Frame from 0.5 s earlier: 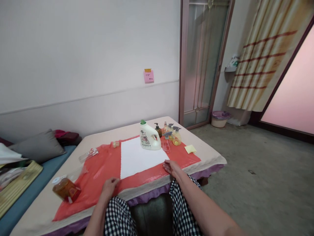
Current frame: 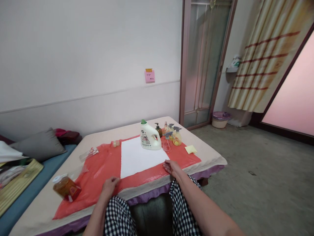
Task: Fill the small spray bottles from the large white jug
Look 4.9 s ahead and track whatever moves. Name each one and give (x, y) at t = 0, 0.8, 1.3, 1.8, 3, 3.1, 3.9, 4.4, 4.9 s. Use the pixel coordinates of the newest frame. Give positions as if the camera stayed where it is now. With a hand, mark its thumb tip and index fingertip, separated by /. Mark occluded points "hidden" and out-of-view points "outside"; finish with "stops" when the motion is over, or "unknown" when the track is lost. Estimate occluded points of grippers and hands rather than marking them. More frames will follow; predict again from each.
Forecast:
large white jug with green spout: (150, 137) (150, 137) (150, 137) (150, 137) (150, 137) (150, 137) (147, 138) (141, 140) (138, 142)
left hand: (121, 177)/(119, 182) (131, 171)/(127, 166) (132, 169)/(123, 159) (133, 169)/(124, 159) (133, 169)/(134, 171) (133, 169)/(134, 171) (137, 166)/(137, 170) (136, 164)/(132, 164) unknown
right hand: (165, 158)/(164, 160) (158, 158)/(158, 158) (151, 168)/(151, 152) (152, 167)/(152, 152) (153, 164)/(153, 164) (154, 160)/(155, 155) (152, 141)/(154, 138) (141, 153)/(139, 147) (147, 158)/(144, 151)

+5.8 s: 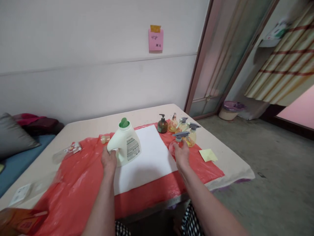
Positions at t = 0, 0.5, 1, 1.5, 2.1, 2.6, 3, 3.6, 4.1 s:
clear pink spray bottle: (174, 148) (164, 151) (162, 167) (159, 173) (160, 160) (160, 171) (154, 170) (143, 149) (152, 148)
gray trigger spray head with tube: (181, 136) (175, 134) (163, 140) (166, 141) (166, 142) (163, 140) (185, 136) (156, 158) (156, 158)
left hand: (114, 150)/(112, 147) (128, 150)/(117, 141) (167, 170)/(163, 154) (156, 159)/(162, 163) (165, 166)/(158, 153) (162, 165)/(163, 159) (154, 167)/(155, 158) (143, 150)/(135, 140) (125, 145)/(121, 140)
right hand: (176, 142)/(178, 139) (167, 139)/(168, 139) (163, 148)/(156, 149) (167, 146)/(159, 148) (157, 146)/(160, 145) (162, 146)/(160, 145) (187, 133)/(180, 135) (159, 147)/(157, 145) (158, 148)/(153, 142)

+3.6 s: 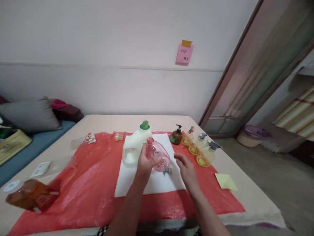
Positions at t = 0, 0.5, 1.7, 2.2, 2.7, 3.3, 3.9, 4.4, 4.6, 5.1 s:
large white jug with green spout: (136, 146) (136, 146) (145, 152) (146, 155) (144, 152) (144, 148) (145, 147) (143, 145) stops
clear pink spray bottle: (158, 155) (167, 157) (182, 135) (176, 127) (159, 120) (162, 118) (180, 138) (162, 153) (156, 154) (156, 156)
left hand: (161, 157)/(153, 145) (144, 148)/(140, 142) (152, 154)/(143, 142) (154, 158)/(148, 144) (151, 152)/(143, 140) (148, 150)/(141, 139) (142, 148)/(138, 138) (157, 156)/(148, 142) (163, 159)/(152, 144) (164, 163)/(154, 148)
right hand: (175, 157)/(172, 156) (177, 159)/(171, 151) (180, 134)/(189, 126) (174, 132)/(174, 114) (158, 124)/(153, 108) (161, 123)/(160, 105) (192, 137)/(183, 133) (175, 150)/(164, 147) (172, 150)/(162, 149) (165, 163)/(168, 163)

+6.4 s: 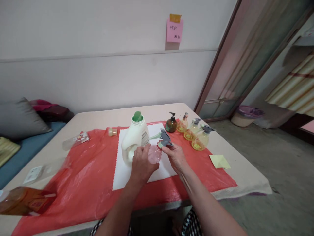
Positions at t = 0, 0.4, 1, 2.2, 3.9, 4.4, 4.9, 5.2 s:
clear pink spray bottle: (154, 154) (157, 154) (159, 154) (154, 158) hidden hidden (112, 136) (112, 136)
gray trigger spray head with tube: (164, 139) (169, 140) (169, 137) (167, 149) hidden hidden (104, 129) (104, 129)
clear yellow spray bottle: (200, 141) (200, 141) (200, 141) (200, 141) (200, 141) (200, 141) (200, 140) (187, 138)
gray trigger spray head with tube: (208, 130) (208, 130) (208, 130) (208, 130) (208, 130) (208, 130) (206, 129) (199, 122)
left hand: (154, 162)/(150, 144) (157, 160)/(153, 144) (160, 160)/(154, 144) (159, 156)/(147, 146) unknown
right hand: (161, 148)/(161, 143) (161, 145)/(164, 142) (165, 143)/(164, 140) (151, 154)/(157, 143) (158, 144)/(162, 135) (196, 135)/(198, 132) (197, 138)/(206, 136) (184, 137)/(193, 131)

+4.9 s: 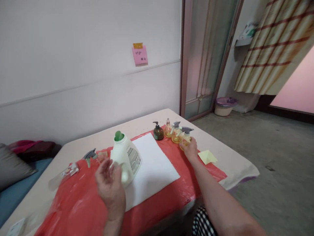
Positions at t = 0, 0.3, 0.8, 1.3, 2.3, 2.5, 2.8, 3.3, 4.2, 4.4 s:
clear yellow spray bottle: (185, 142) (171, 145) (146, 166) (152, 172) (148, 172) (142, 171) (111, 165) (101, 153) (107, 131) (107, 130)
gray trigger spray head with tube: (187, 130) (177, 127) (157, 144) (162, 140) (170, 134) (185, 135) (178, 134) (173, 135) stops
left hand: (120, 166)/(107, 161) (151, 172)/(146, 161) (152, 172)/(140, 158) (146, 171)/(151, 166) (140, 168)/(151, 171) (130, 168)/(139, 168) (101, 170)/(107, 163) (99, 153)/(91, 152) (112, 123)/(100, 120) (113, 123)/(101, 120)
right hand: (181, 141)/(189, 137) (167, 145)/(175, 136) (149, 154)/(152, 149) (158, 147)/(159, 147) (167, 141)/(166, 141) (182, 134)/(175, 136) (174, 136)/(172, 138) (170, 139)/(167, 141) (170, 139)/(165, 142) (169, 140)/(164, 142)

